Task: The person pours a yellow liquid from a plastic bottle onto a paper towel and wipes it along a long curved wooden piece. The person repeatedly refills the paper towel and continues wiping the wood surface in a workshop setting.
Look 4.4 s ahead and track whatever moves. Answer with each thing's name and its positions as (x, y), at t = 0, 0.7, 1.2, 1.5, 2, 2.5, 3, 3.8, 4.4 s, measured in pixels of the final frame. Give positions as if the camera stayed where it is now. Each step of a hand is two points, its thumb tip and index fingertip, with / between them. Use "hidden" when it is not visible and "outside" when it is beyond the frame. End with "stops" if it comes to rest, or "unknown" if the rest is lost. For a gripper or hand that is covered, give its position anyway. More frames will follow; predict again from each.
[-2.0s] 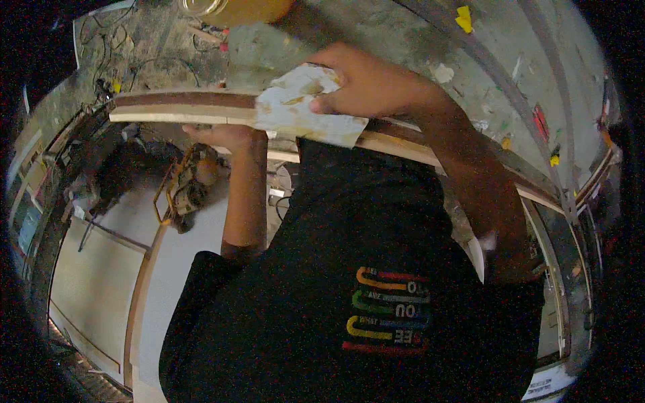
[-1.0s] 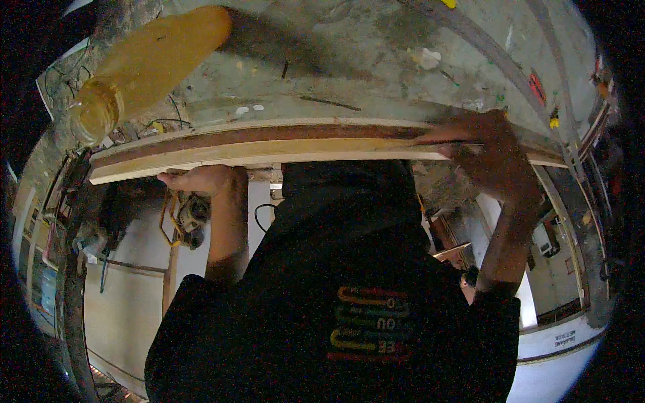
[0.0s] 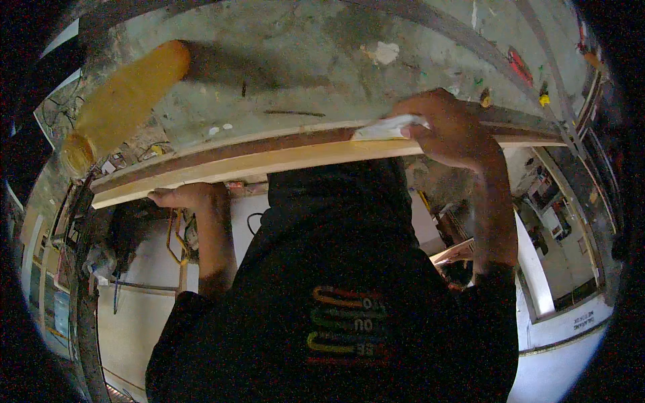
white glue-stained serrated spreader: (388, 128) (418, 117) (376, 119) (345, 125) (398, 108) (511, 106) (551, 114) (591, 136) (604, 190)
plastic bottle of yellow glue: (126, 101) (126, 101) (126, 101) (126, 101) (126, 101) (126, 101) (97, 108) (600, 88) hidden
left hand: (147, 192)/(157, 161) (150, 188)/(157, 158) (147, 190)/(154, 154) (153, 197)/(161, 153) (163, 198)/(168, 153) (127, 212)/(130, 180) (100, 105)/(78, 132) unknown
right hand: (412, 132)/(405, 112) (434, 123)/(432, 93) (389, 120)/(384, 89) (359, 125)/(356, 88) (418, 113)/(421, 67) (520, 115)/(520, 98) (555, 123)/(552, 109) (594, 148)/(589, 124) (606, 202)/(605, 185)

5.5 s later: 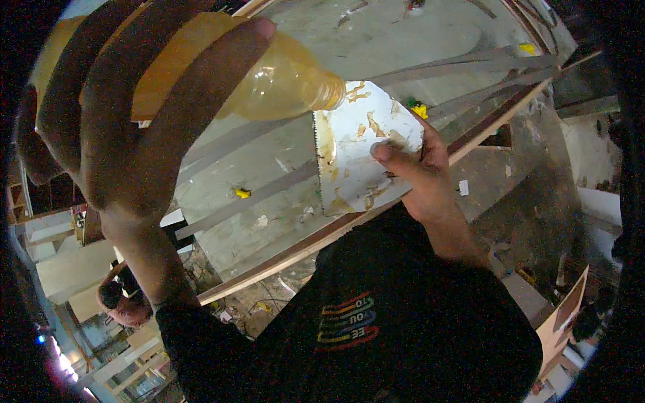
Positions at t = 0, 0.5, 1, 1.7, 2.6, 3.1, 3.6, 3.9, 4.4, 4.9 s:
white glue-stained serrated spreader: (363, 147) (359, 146) (354, 140) (354, 151) (351, 150) (355, 148) (357, 151) (356, 153) (355, 154) (348, 155)
plastic bottle of yellow glue: (197, 69) (168, 76) (165, 82) (159, 82) (191, 119) (201, 125) (194, 123) (198, 117) (195, 122) (198, 137)
left hand: (184, 68)/(237, 25) (189, 65)/(232, 23) (179, 70)/(208, 36) (242, 57)/(270, 42) (202, 114)/(173, 94) (210, 116)/(180, 97) (200, 115)/(169, 85) (211, 115)/(176, 77) (203, 122)/(158, 80) (199, 129)/(160, 112)
right hand: (376, 149)/(377, 117) (375, 148)/(365, 116) (372, 151)/(368, 109) (371, 152)/(362, 107) (369, 159)/(364, 108) (374, 162)/(367, 109) (371, 164)/(365, 112) (371, 170)/(364, 110) stops

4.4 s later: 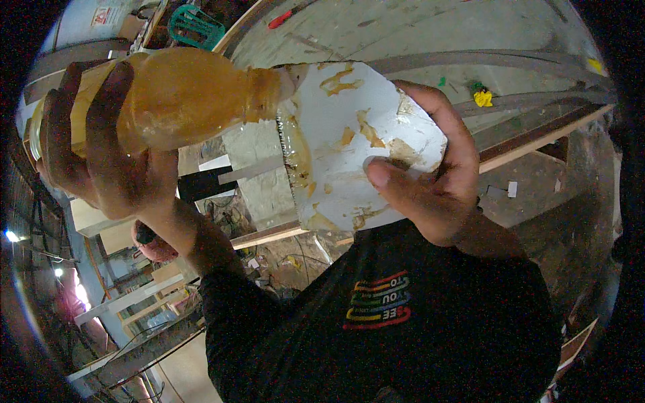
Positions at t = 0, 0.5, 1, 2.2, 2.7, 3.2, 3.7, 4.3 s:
white glue-stained serrated spreader: (358, 145) (348, 145) (335, 125) (335, 93) (338, 99) (375, 105) (374, 160) (334, 202)
plastic bottle of yellow glue: (159, 105) (182, 110) (243, 131) (262, 170) (274, 165) (224, 216) (249, 202) (242, 207)
left hand: (172, 102)/(122, 69) (181, 104)/(132, 96) (234, 129)/(182, 135) (252, 166)/(221, 167) (265, 168)/(240, 162) (227, 206)/(215, 214) (253, 191)/(236, 195) (268, 243)/(274, 237)
right hand: (372, 176)/(383, 88) (366, 171)/(382, 86) (350, 139)/(368, 71) (345, 95)/(366, 58) (354, 101)/(367, 69) (389, 105)/(393, 79) (377, 163)/(377, 151) (338, 200)/(337, 196)

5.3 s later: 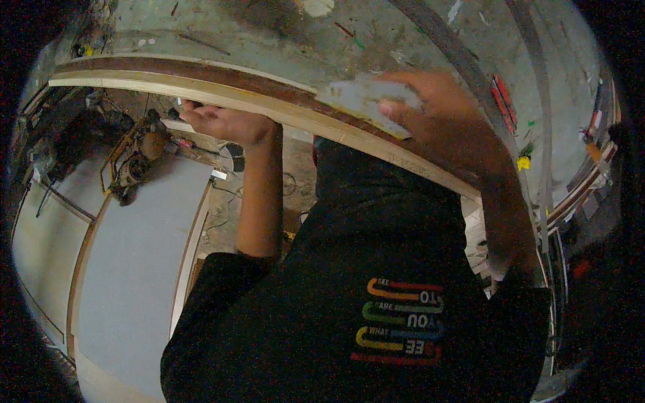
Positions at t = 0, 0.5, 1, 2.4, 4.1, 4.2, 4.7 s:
white glue-stained serrated spreader: (368, 103) (371, 129) (407, 146) (467, 180) (517, 167) (516, 171) (501, 186)
plastic bottle of yellow glue: outside outside outside outside outside outside (104, 25)
left hand: (183, 117)/(188, 87) (176, 119)/(183, 83) (173, 121)/(182, 89) (172, 104)/(183, 69) (188, 76)/(149, 100) (181, 44)/(98, 94) unknown
right hand: (383, 108)/(375, 82) (394, 138)/(382, 121) (424, 162)/(409, 149) (477, 185)/(472, 172) (521, 176)/(524, 162) (523, 180)/(526, 166) (501, 198)/(502, 180)

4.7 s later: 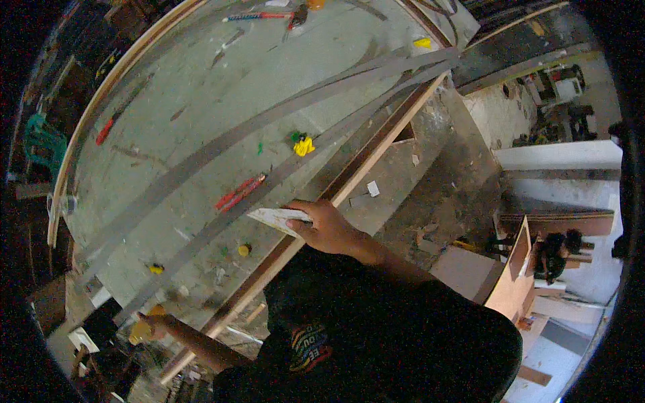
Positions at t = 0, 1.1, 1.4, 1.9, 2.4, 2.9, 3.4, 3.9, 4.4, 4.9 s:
white glue-stained serrated spreader: (282, 220) (368, 93) (379, 91) (315, 146) (319, 149) (331, 151) (327, 158) (330, 157) (334, 156) (333, 170)
plastic bottle of yellow glue: (147, 324) (275, 79) (280, 61) (159, 107) (147, 117) (150, 119) (176, 129) (196, 117) (195, 127) (215, 164)
left hand: (135, 303)/(126, 320) (275, 84)/(285, 50) (288, 52)/(309, 14) (209, 94)/(230, 57) (172, 100)/(203, 56) (214, 85)/(243, 54) (218, 82)/(236, 59) (227, 72)/(226, 49) (216, 101)/(172, 53) (224, 100)/(187, 78)
right hand: (290, 224)/(286, 212) (379, 93)/(374, 88) (402, 96)/(391, 76) (331, 145)/(315, 119) (342, 144)/(312, 121) (353, 146)/(322, 124) (348, 159)/(318, 131) unknown

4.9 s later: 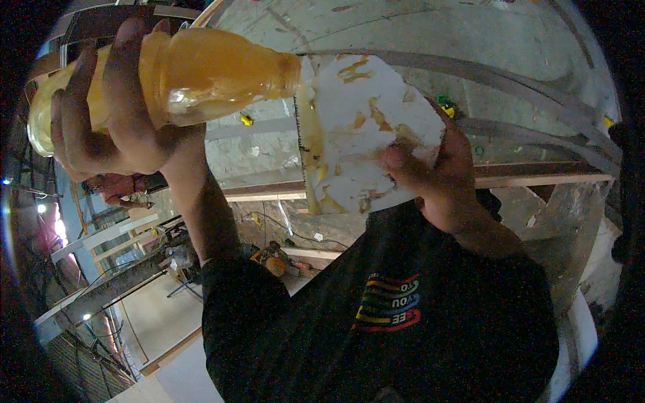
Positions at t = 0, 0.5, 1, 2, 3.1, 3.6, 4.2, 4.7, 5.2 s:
white glue-stained serrated spreader: (365, 133) (364, 122) (372, 114) (386, 91) (412, 104) (430, 124) (365, 169) (351, 185) (362, 180)
plastic bottle of yellow glue: (166, 83) (174, 80) (208, 92) (250, 135) (192, 171) (209, 160) stops
left hand: (198, 30)/(136, 31) (189, 41)/(138, 46) (210, 53)/(157, 66) (255, 106)/(223, 110) (206, 162)/(187, 166) (220, 148)/(207, 157) (232, 178)/(217, 181) (255, 206)/(266, 190) (254, 202)/(265, 185)
right hand: (383, 157)/(381, 103) (377, 155)/(380, 93) (384, 145)/(389, 85) (404, 105)/(404, 68) (418, 128)/(421, 93) (435, 136)/(444, 115) (374, 171)/(366, 166) (363, 182)/(356, 184) (366, 181)/(362, 177)

